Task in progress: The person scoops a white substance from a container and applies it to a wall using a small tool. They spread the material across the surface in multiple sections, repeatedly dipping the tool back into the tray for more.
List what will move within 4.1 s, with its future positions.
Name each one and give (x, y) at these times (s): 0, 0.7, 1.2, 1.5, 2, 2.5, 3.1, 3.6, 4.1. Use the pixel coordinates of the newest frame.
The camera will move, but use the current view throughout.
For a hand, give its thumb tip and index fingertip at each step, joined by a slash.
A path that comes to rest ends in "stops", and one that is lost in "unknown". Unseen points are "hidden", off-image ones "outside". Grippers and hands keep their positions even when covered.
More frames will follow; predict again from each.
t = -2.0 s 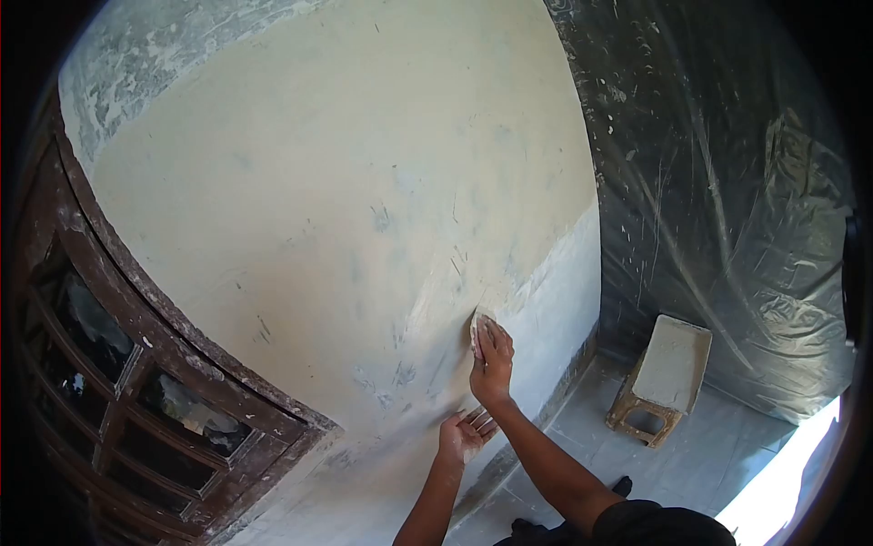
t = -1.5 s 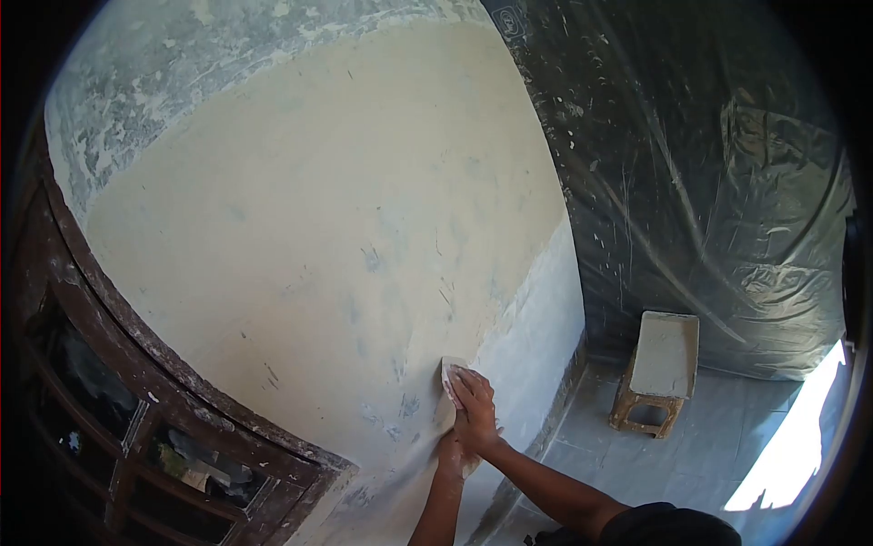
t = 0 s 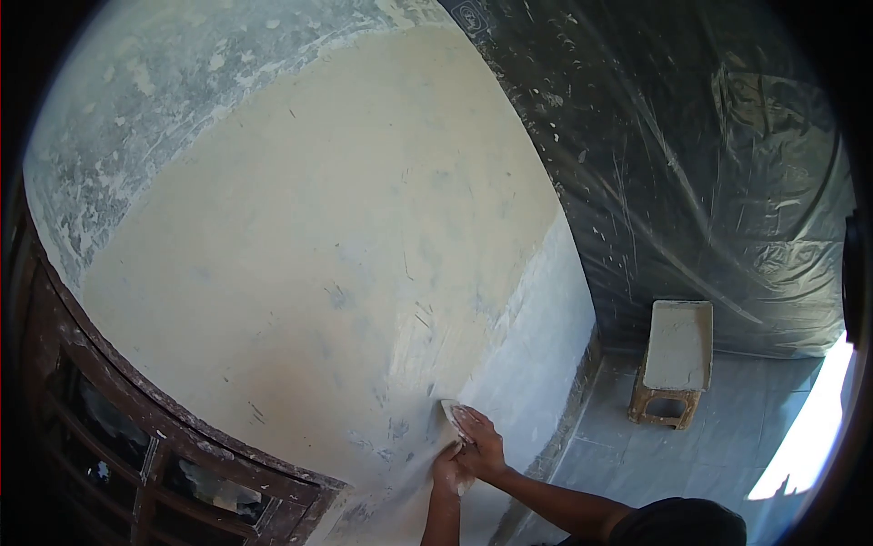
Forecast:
small plaster-covered scraper: (457, 418) (478, 313) (482, 312) (482, 382) (477, 392) (485, 395) (490, 390) (464, 440) (487, 387)
right hand: (466, 427)/(458, 406) (485, 328)/(479, 302) (490, 327)/(483, 300) (489, 400)/(479, 376) (488, 408)/(477, 387) (494, 411)/(484, 391) (493, 403)/(483, 382) (477, 449)/(464, 436) (489, 404)/(481, 388)

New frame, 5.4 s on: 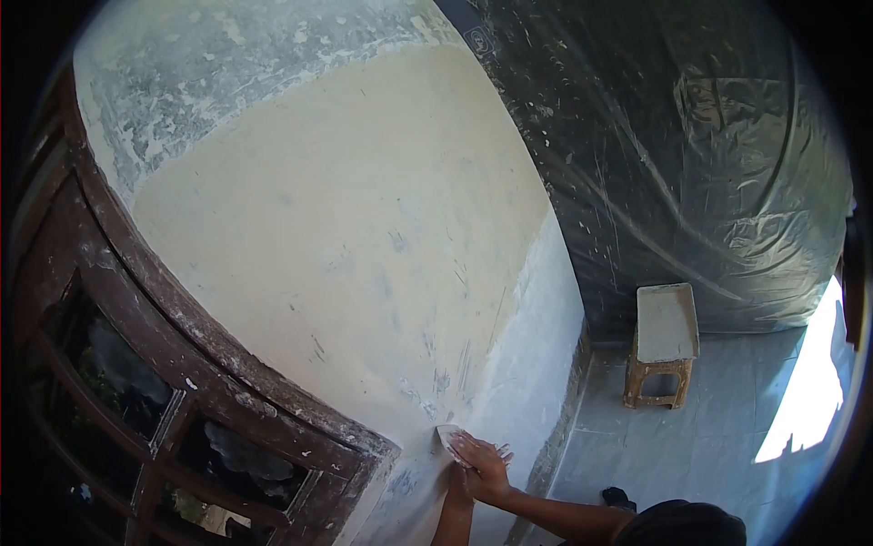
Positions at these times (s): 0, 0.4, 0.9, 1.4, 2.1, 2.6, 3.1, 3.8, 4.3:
small plaster-covered scraper: (454, 442) (504, 303) (492, 337) (472, 383) (524, 285) (483, 401) (455, 424) (457, 378) (460, 413)
right hand: (466, 447)/(457, 428) (506, 319)/(504, 296) (497, 359)/(489, 337) (489, 401)/(476, 388) (525, 305)/(520, 284) (500, 408)/(489, 393) (474, 429)/(457, 417) (477, 389)/(464, 373) (475, 414)/(462, 399)

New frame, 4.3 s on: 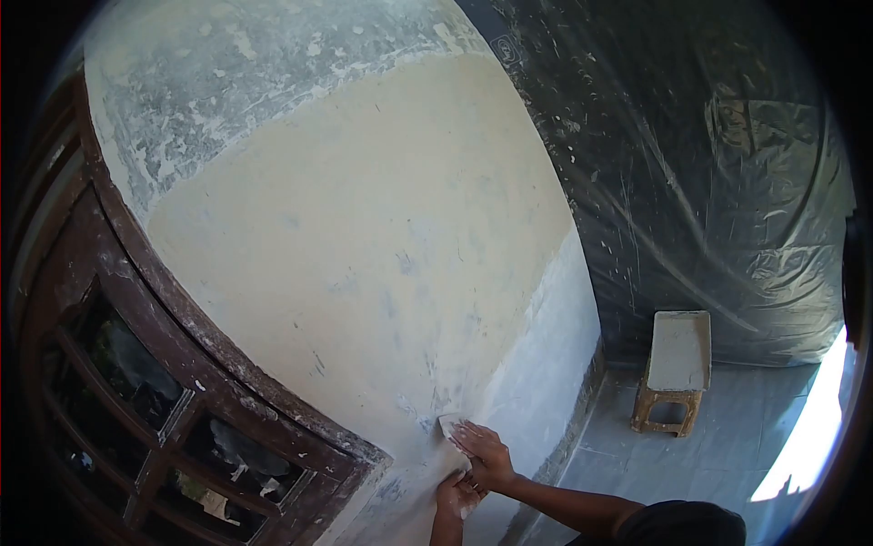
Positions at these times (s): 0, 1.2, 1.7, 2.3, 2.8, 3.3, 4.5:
small plaster-covered scraper: (454, 431) (463, 451) (465, 439) (475, 440) (463, 399) (532, 313) (454, 432)
left hand: (463, 471)/(477, 468) (461, 470)/(472, 463) (461, 470)/(475, 465) (462, 472)/(476, 467) (462, 472)/(476, 467) (463, 471)/(480, 466) (445, 503)/(464, 501)
right hand: (469, 434)/(457, 419) (479, 450)/(467, 441) (479, 453)/(466, 442) (483, 451)/(473, 437) (467, 421)/(458, 405) (527, 327)/(527, 308) (457, 450)/(455, 431)

